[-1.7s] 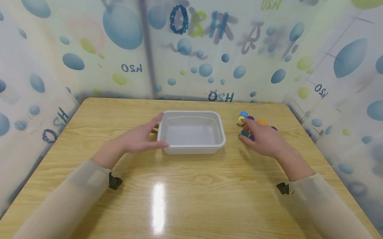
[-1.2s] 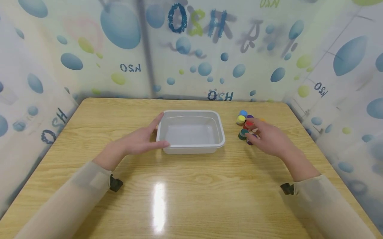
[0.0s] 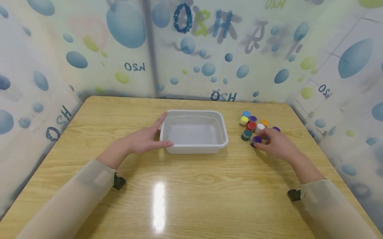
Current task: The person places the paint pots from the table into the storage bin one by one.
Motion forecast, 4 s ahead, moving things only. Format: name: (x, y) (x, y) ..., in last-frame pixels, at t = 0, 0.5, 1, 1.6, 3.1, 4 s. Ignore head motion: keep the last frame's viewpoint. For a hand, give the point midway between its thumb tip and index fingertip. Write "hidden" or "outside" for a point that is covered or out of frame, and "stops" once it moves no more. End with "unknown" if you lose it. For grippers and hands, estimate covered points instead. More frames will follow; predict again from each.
purple-lidded paint pot: (256, 141) (253, 132) (235, 123) (207, 122) (176, 126) (175, 128)
right hand: (252, 141) (248, 133) (231, 123) (204, 123) (172, 127) (171, 127)

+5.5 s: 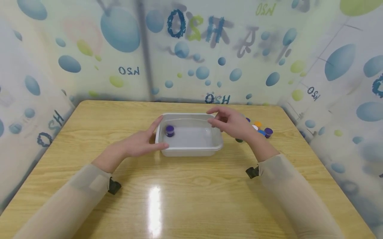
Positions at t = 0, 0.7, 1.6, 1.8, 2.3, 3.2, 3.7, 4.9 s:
dark green paint pot: (239, 140) (239, 140) (240, 137) (240, 137) (240, 137) (230, 126) (209, 126) (174, 127)
right hand: (205, 118) (241, 134) (238, 135) (238, 135) (239, 137) (230, 127) (208, 127) (171, 127)

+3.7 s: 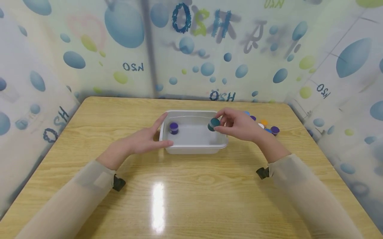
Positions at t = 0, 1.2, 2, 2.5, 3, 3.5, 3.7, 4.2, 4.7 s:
dark green paint pot: (214, 124) (178, 125) (175, 133) stops
right hand: (212, 125) (175, 125) (171, 133) (171, 134) (172, 130) (171, 130) (171, 129) (185, 121) (229, 115)

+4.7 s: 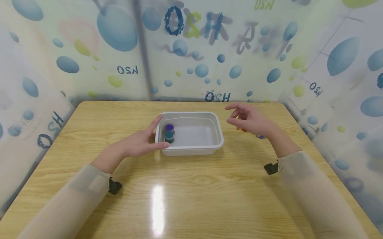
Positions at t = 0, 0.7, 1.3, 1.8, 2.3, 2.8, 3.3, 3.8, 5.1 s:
purple-lidded paint pot: (269, 130) (269, 130) (269, 130) (271, 128) (262, 122) (233, 121) (205, 126) (182, 133) (169, 140)
right hand: (223, 116) (265, 126) (267, 129) (269, 128) (259, 122) (233, 121) (205, 127) (180, 133) (165, 142)

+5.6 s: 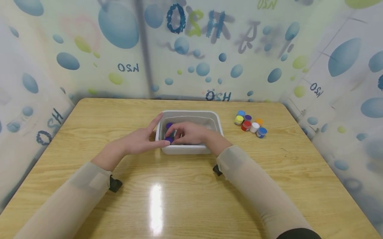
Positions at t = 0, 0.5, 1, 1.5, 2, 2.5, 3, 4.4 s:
right hand: (166, 141) (166, 141) (166, 140) (173, 132) (203, 126) (234, 131) (255, 133) (256, 135)

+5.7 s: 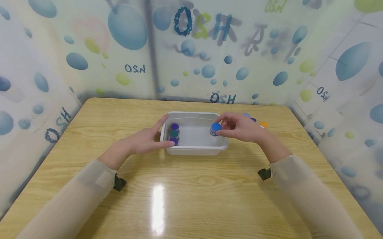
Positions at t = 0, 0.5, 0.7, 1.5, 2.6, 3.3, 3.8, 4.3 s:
blue-lidded paint pot: (215, 129) (197, 124) (192, 123) (185, 127) stops
right hand: (214, 130) (195, 124) (189, 123) (181, 127) (181, 127) (185, 123) (213, 118) (245, 121)

